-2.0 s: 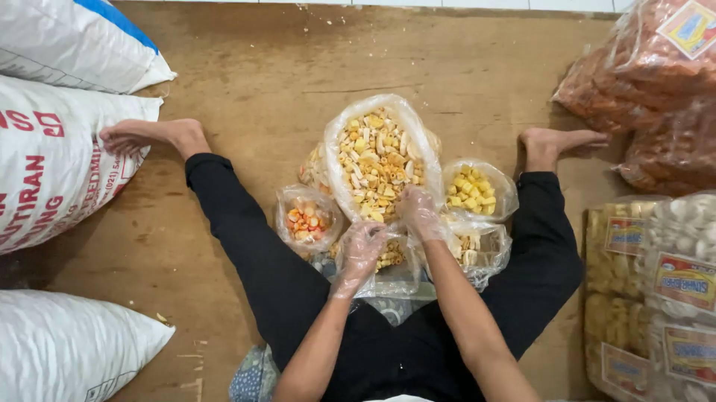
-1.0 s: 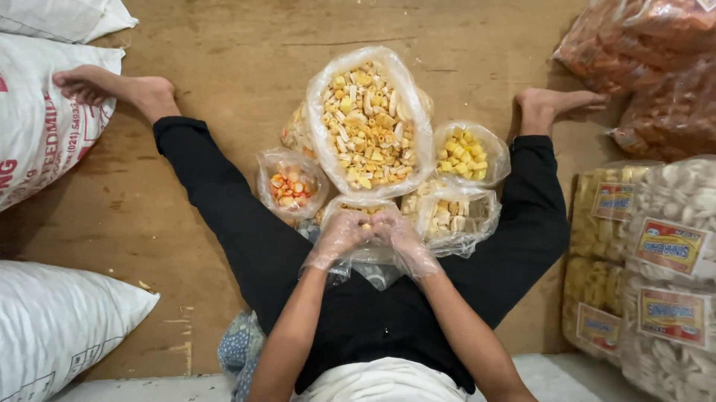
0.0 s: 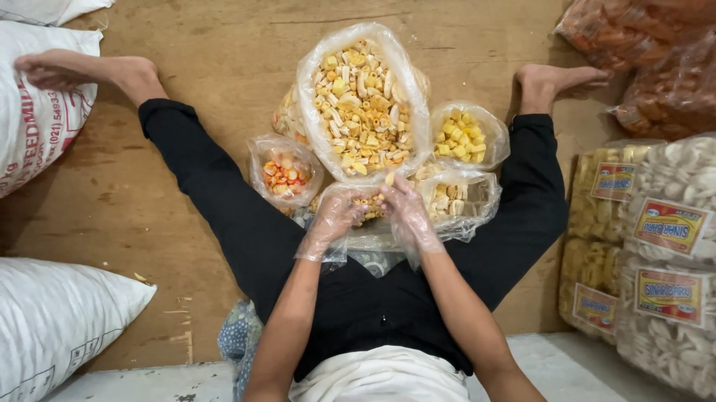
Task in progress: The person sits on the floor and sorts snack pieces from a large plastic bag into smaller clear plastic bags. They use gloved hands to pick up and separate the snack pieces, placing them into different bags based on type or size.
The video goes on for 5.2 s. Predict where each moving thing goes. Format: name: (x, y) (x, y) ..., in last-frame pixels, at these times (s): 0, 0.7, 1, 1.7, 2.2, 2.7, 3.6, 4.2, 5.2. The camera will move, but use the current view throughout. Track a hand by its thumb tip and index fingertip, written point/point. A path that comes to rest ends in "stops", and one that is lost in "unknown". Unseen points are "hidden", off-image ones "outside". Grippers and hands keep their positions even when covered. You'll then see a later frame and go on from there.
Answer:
left hand: (376, 205)/(377, 191) (361, 199)/(356, 189) (363, 198)/(360, 188) (362, 198)/(360, 188) (363, 207)/(362, 199) (365, 217)/(359, 220) (377, 216)/(374, 187) (370, 203)/(370, 204) (347, 167)/(344, 156)
right hand: (379, 187)/(385, 172) (354, 219)/(357, 228) (359, 226)/(360, 223) (358, 225)/(366, 229) (354, 221)/(365, 217) (364, 226)/(369, 225) (373, 226)/(372, 231) (360, 218)/(367, 214) (352, 225)/(366, 232)

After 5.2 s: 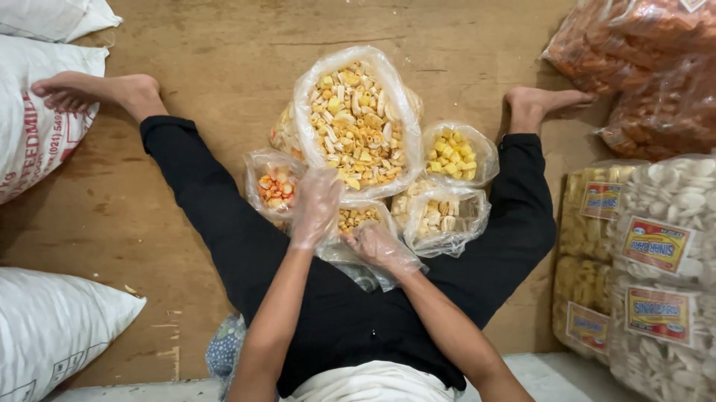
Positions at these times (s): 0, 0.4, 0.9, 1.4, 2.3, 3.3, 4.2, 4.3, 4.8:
left hand: (340, 182)/(338, 172) (347, 162)/(347, 158) (367, 186)/(364, 180) (355, 236)/(345, 234) (350, 175)/(349, 177) (341, 173)/(339, 176) (356, 226)/(351, 219) (345, 195)/(342, 192) (322, 147)/(324, 151)

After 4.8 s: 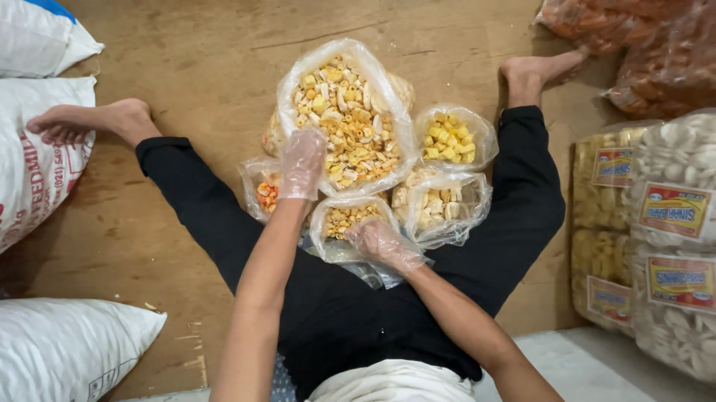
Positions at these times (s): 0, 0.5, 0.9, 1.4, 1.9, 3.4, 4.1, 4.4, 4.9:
left hand: (311, 144)/(313, 148) (333, 178)/(328, 181) (350, 226)/(345, 230) (334, 209)/(333, 213) (348, 144)/(341, 147) (350, 226)/(347, 234) (325, 150)/(325, 156) (324, 152)/(325, 157) (340, 213)/(339, 223)
right hand: (349, 237)/(358, 243) (349, 243)/(353, 229) (351, 233)/(353, 231) (350, 243)/(357, 240) (341, 238)/(354, 246) (345, 236)/(350, 236) (350, 239)/(360, 241) (348, 238)/(353, 238) (341, 229)/(344, 215)

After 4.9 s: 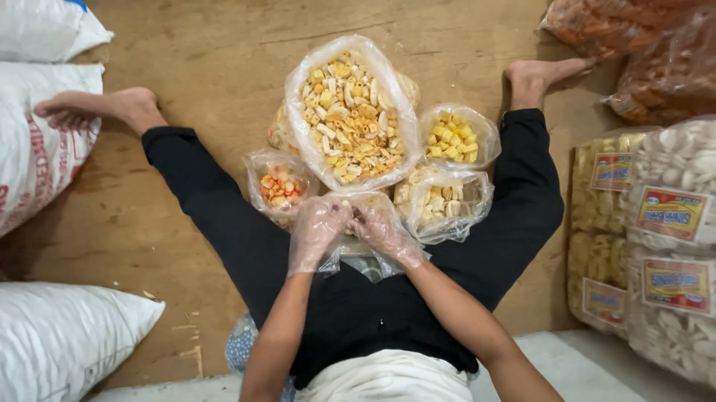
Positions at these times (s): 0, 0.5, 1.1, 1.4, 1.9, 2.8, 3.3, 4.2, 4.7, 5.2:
white stick-shaped snack piece: hidden (396, 201) (440, 198) (443, 205) hidden hidden hidden hidden hidden hidden
left hand: (346, 207)/(345, 218) (334, 198)/(337, 201) (333, 165)/(332, 161) (326, 159)/(327, 168) (325, 161)/(327, 165) (376, 218)/(369, 203) (367, 211)/(366, 192) (370, 207)/(369, 218) (361, 214)/(359, 222) (335, 140)/(349, 138)
right hand: (345, 225)/(348, 211) (376, 207)/(389, 196) (457, 191)/(438, 187) (459, 195)/(444, 196) (466, 192)/(458, 187) (374, 207)/(370, 204) (381, 200)/(375, 196) (364, 224)/(364, 200) (383, 202)/(381, 194) (478, 202)/(455, 186)

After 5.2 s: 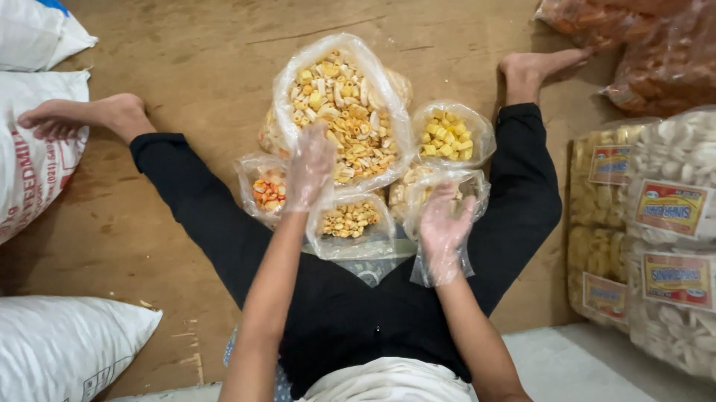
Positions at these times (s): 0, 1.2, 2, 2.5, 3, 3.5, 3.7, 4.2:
cream-colored snack piece: hidden hidden (345, 172) (346, 214) hidden hidden hidden (381, 224)
left hand: (321, 140)/(336, 137) (331, 134)/(329, 131) (344, 173)/(340, 169) (352, 219)/(343, 209) (357, 237)/(352, 240) (353, 229)/(353, 235) (351, 230)/(352, 233) (365, 219)/(366, 210)
right hand: (473, 197)/(449, 182) (385, 168)/(363, 155) (351, 183)/(360, 177) (360, 242)/(360, 236) (355, 228)/(359, 231) (354, 231)/(360, 235) (359, 230)/(360, 232) (383, 224)/(383, 216)

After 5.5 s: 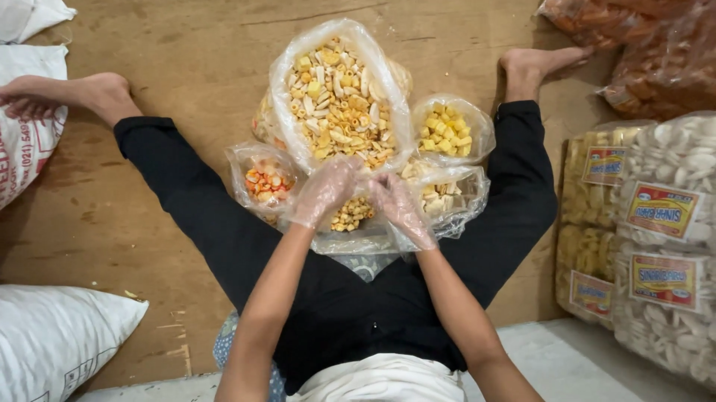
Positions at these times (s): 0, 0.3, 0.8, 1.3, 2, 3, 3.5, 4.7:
left hand: (354, 182)/(360, 174) (377, 199)/(378, 190) (329, 163)/(331, 164) (336, 165)/(337, 168) (360, 175)/(370, 169) (334, 172)/(328, 155) (334, 163)/(322, 136) (355, 213)/(352, 205)
right hand: (368, 184)/(370, 182) (385, 205)/(385, 192) (442, 190)/(448, 203) (439, 193)/(445, 196) (366, 161)/(355, 160) (360, 139)/(359, 122) (360, 123)/(357, 121) (353, 206)/(365, 174)

